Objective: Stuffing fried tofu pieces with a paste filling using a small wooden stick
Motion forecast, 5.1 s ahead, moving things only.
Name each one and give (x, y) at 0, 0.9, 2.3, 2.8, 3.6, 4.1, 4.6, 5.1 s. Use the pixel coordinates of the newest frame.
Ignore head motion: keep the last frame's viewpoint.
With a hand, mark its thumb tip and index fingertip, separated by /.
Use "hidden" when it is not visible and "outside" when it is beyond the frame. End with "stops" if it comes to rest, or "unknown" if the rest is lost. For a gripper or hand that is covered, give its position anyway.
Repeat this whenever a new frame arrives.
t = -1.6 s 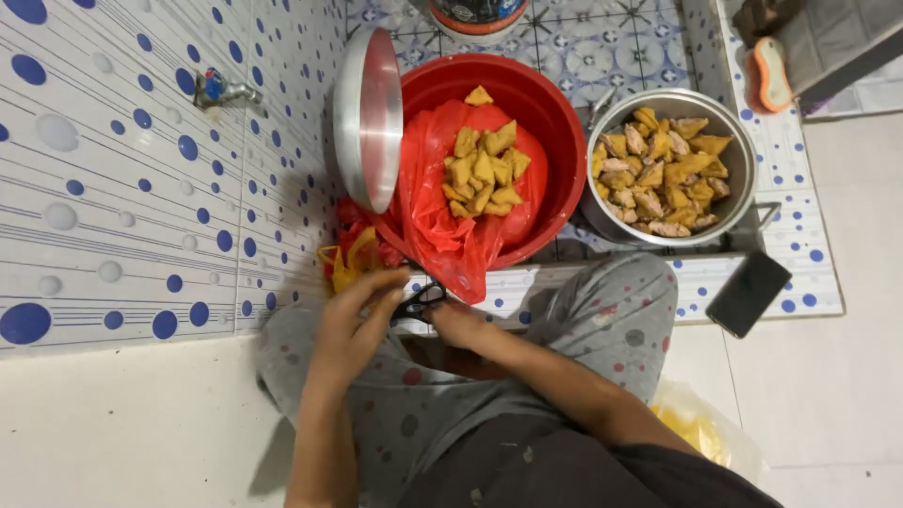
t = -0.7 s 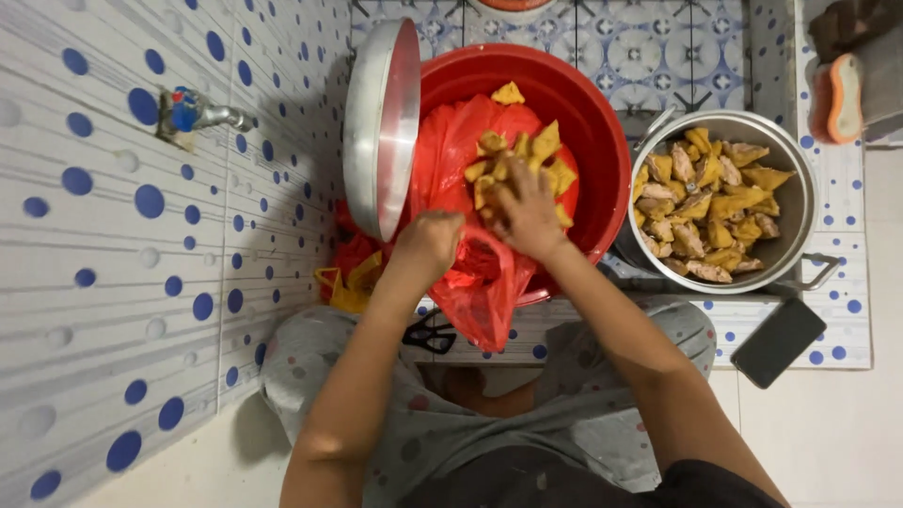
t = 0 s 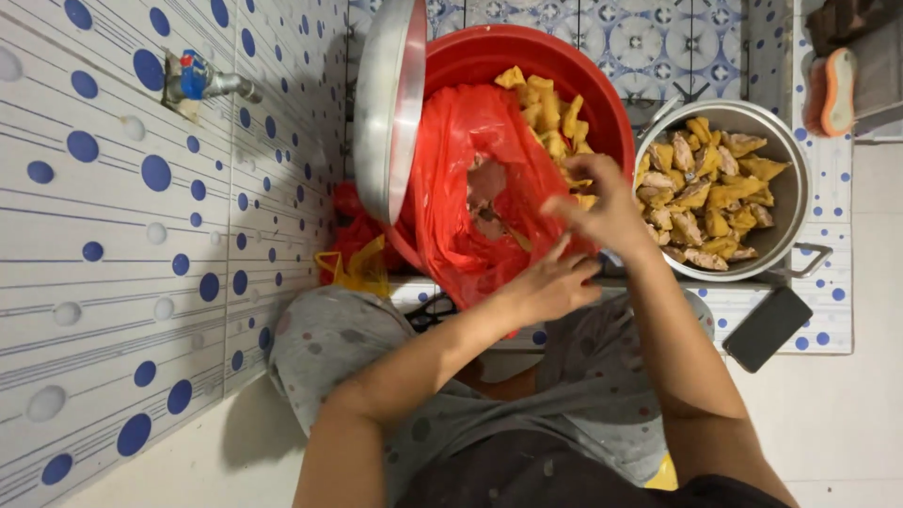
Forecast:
large red plastic bag of paste: (480, 198) (500, 205) (505, 206) (485, 198) stops
small gold spoon: (519, 240) (519, 240) hidden (506, 225) (554, 167) (548, 175) (543, 181) (550, 173)
fried tofu piece: hidden (537, 115) (550, 104) (532, 141) (526, 224) (530, 228) (521, 228) (514, 226)
left hand: (594, 291)/(592, 290) (524, 316)/(538, 298) (570, 135)/(556, 123) (527, 146)/(515, 124) (534, 243)/(523, 207) (533, 234)/(530, 223) (526, 239)/(519, 217) (506, 223)/(505, 199)
right hand: (545, 204)/(566, 158) (552, 246)/(550, 250) (538, 260)/(535, 257) (540, 249)/(534, 257) (522, 215)/(535, 203) (515, 244)/(538, 225) (530, 234)/(535, 230) (530, 223)/(535, 217)

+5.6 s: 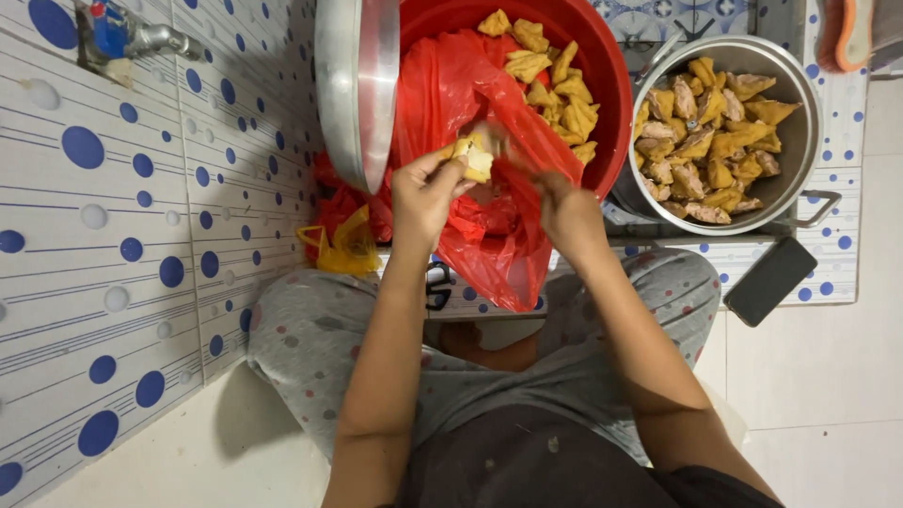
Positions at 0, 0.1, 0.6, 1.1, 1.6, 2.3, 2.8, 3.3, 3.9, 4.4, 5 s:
small gold spoon: (511, 155) (515, 185) (509, 187) (504, 190) (500, 192) (541, 189) (546, 211) (602, 190) (563, 208) (555, 211) (514, 192)
fried tofu piece: (474, 158) (475, 157) (473, 156) (476, 158) (471, 152) (494, 174) (506, 188) (473, 155) (522, 196) (518, 189) (470, 150)
left hand: (464, 159)/(459, 145) (466, 158)/(461, 145) (467, 160)/(462, 145) (469, 162)/(464, 147) (464, 157)/(456, 140) (486, 175)/(485, 160) (482, 185)/(490, 181) (453, 159)/(461, 149) (511, 201)/(508, 172) (506, 190)/(502, 164) (461, 156)/(451, 131)
right hand: (534, 190)/(529, 182) (535, 212)/(529, 200) (513, 192)/(505, 190) (504, 201)/(505, 195) (518, 197)/(518, 190) (568, 232)/(561, 210) (575, 248)/(563, 231) (628, 244)/(622, 221) (600, 247)/(589, 230) (598, 253)/(584, 235) (554, 227)/(532, 205)

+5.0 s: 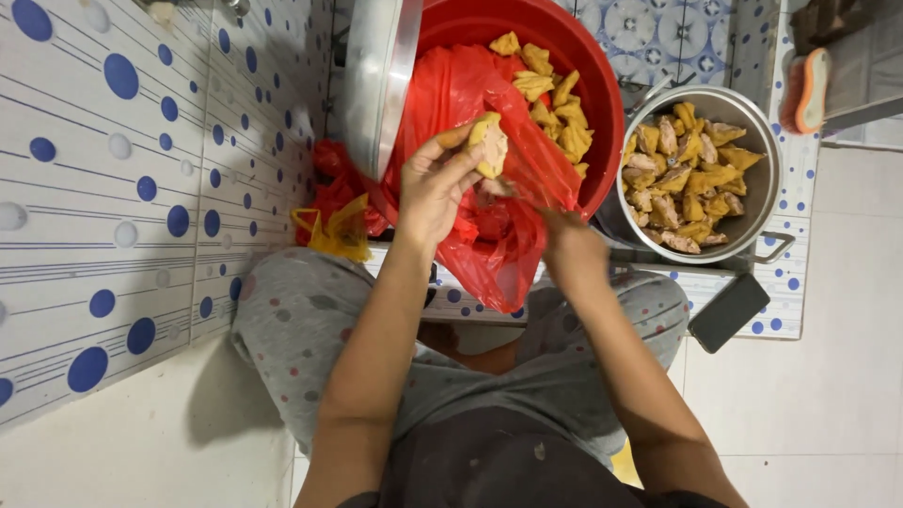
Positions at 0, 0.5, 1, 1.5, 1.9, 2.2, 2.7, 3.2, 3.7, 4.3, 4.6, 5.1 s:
small gold spoon: (516, 196) (515, 199) (515, 201) (543, 174) (527, 192) (537, 192) (549, 179) (540, 204) (547, 181) (547, 195) (580, 159) (571, 181)
fried tofu piece: (488, 145) (500, 148) (489, 146) (496, 162) (494, 162) (482, 150) (502, 162) (503, 173) (505, 174) (501, 175) (503, 181) (479, 181)
left hand: (480, 150)/(472, 126) (490, 148)/(481, 124) (482, 143)/(473, 124) (488, 159)/(484, 153) (477, 159)/(479, 157) (466, 148)/(467, 143) (492, 161)/(488, 141) (499, 168)/(492, 148) (497, 168)/(496, 152) (495, 169)/(495, 153) (506, 176)/(506, 159) (493, 208)/(503, 175)
right hand: (551, 233)/(532, 211) (525, 216)/(524, 224) (537, 228)/(532, 218) (561, 221)/(557, 201) (563, 239)/(548, 216) (584, 243)/(566, 220) (583, 216)/(576, 198) (572, 241)/(560, 224) (583, 219)/(571, 204) (582, 230)/(567, 216) (607, 209)/(595, 192) (591, 226)/(581, 209)

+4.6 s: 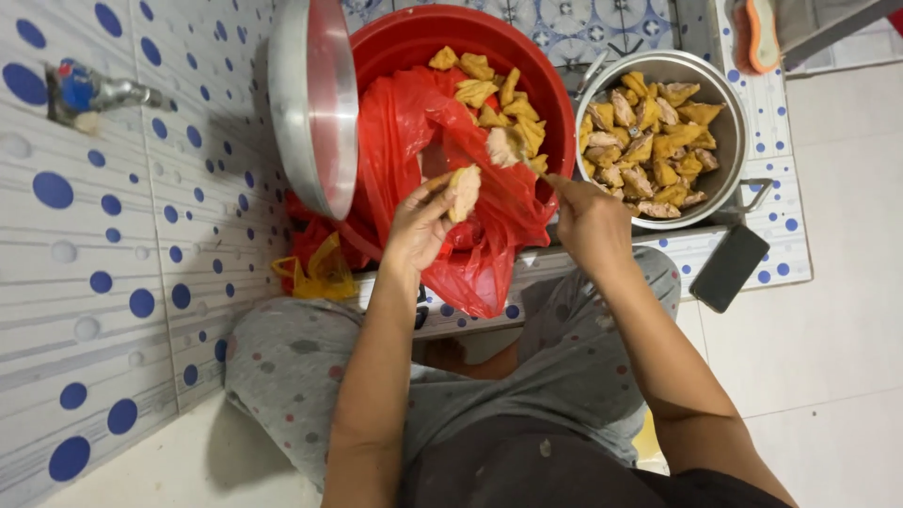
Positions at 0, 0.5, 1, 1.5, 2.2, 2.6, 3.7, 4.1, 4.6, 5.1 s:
small gold spoon: (521, 158) (521, 179) (463, 205) (452, 210) (456, 204) (501, 204) (474, 181) (467, 181) (468, 181) (440, 177)
fried tofu piece: (463, 192) (440, 197) (605, 153) (639, 172) stops
fried tofu piece: hidden hidden hidden hidden hidden (490, 180) (465, 230) (458, 234) (411, 208) (405, 206)
left hand: (455, 189)/(454, 173) (451, 222)/(456, 188) (646, 127)/(632, 125) (654, 76)/(642, 69) (561, 163)/(547, 159) (489, 192)/(470, 163) (463, 236)/(460, 220) (454, 237)/(445, 228) (413, 216)/(403, 209) (410, 215)/(400, 207)
right hand: (558, 200)/(543, 186) (551, 218)/(538, 204) (513, 236)/(501, 234) (515, 250)/(522, 257) (500, 239)/(490, 238) (518, 234)/(510, 229) (473, 231)/(475, 219) (461, 230)/(466, 217) (494, 206)/(490, 207) (478, 201)/(463, 189)

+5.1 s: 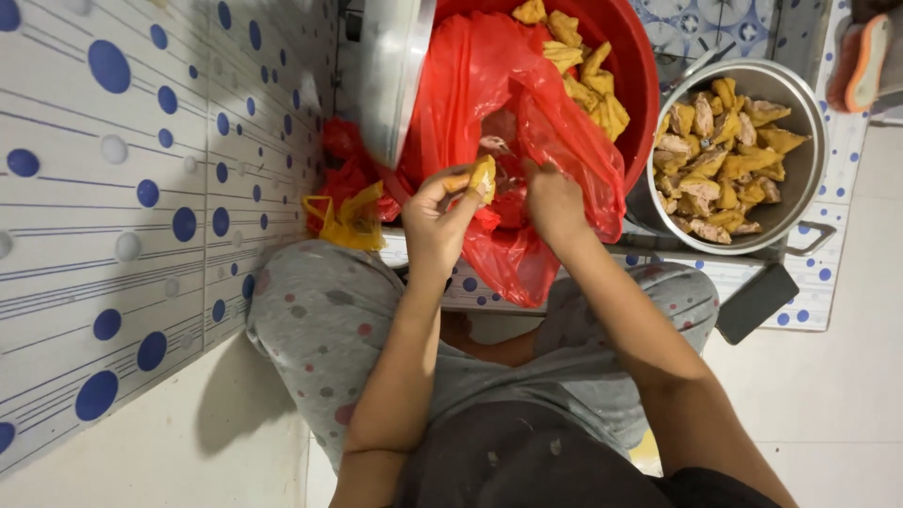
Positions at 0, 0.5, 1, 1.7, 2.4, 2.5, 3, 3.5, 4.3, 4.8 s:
small gold spoon: (505, 150) hidden hidden (550, 186) (543, 223) (547, 226) (552, 239) (582, 231) (585, 241) (622, 213)
fried tofu piece: (481, 179) (479, 179) (479, 177) (487, 172) (512, 198) (515, 199) (521, 203) (501, 180) (524, 205) (530, 246)
left hand: (486, 190)/(474, 178) (476, 187)/(463, 176) (474, 187)/(464, 174) (481, 178)/(478, 173) (499, 208)/(500, 210) (499, 210)/(502, 211) (495, 209)/(502, 203) (495, 193)/(492, 187) (522, 219)/(518, 198) (540, 250)/(547, 234)
right hand: (539, 185)/(526, 168) (543, 150)/(539, 142) (537, 156)/(540, 158) (591, 222)/(580, 205) (572, 261)/(564, 244) (572, 262)/(564, 247) (579, 277)/(569, 259) (610, 273)/(603, 253) (631, 282)/(616, 264) (657, 265)/(644, 252)

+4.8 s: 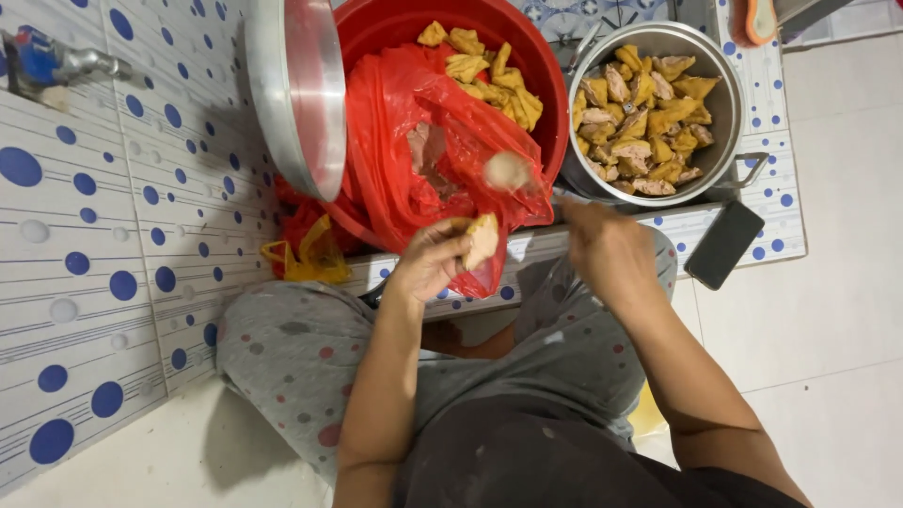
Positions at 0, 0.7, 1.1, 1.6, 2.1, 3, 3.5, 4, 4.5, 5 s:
small gold spoon: (528, 185) (527, 180) (567, 174) (565, 169) (598, 135) (551, 170) (532, 194) (516, 194) (481, 177) hidden
fried tofu piece: (480, 240) (487, 242) (587, 121) (592, 104) (596, 91) stops
fried tofu piece: hidden hidden hidden hidden hidden (521, 220) (503, 243) (489, 249) (459, 239) (380, 213)
left hand: (473, 238)/(477, 222) (495, 238)/(500, 231) (618, 88)/(623, 89) (672, 44)/(675, 14) (506, 71)/(520, 74) (518, 221)/(508, 202) (500, 254)/(492, 228) (483, 241)/(482, 230) (457, 251)/(457, 239) (377, 224)/(369, 210)
right hand: (572, 223)/(557, 214) (559, 210)/(550, 196) (571, 186)/(568, 173) (572, 179)/(565, 165) (596, 168)/(587, 164) (529, 222)/(539, 210) (516, 247)/(521, 238) (507, 248)/(505, 236) (491, 207)/(496, 193) (452, 156)/(434, 138)

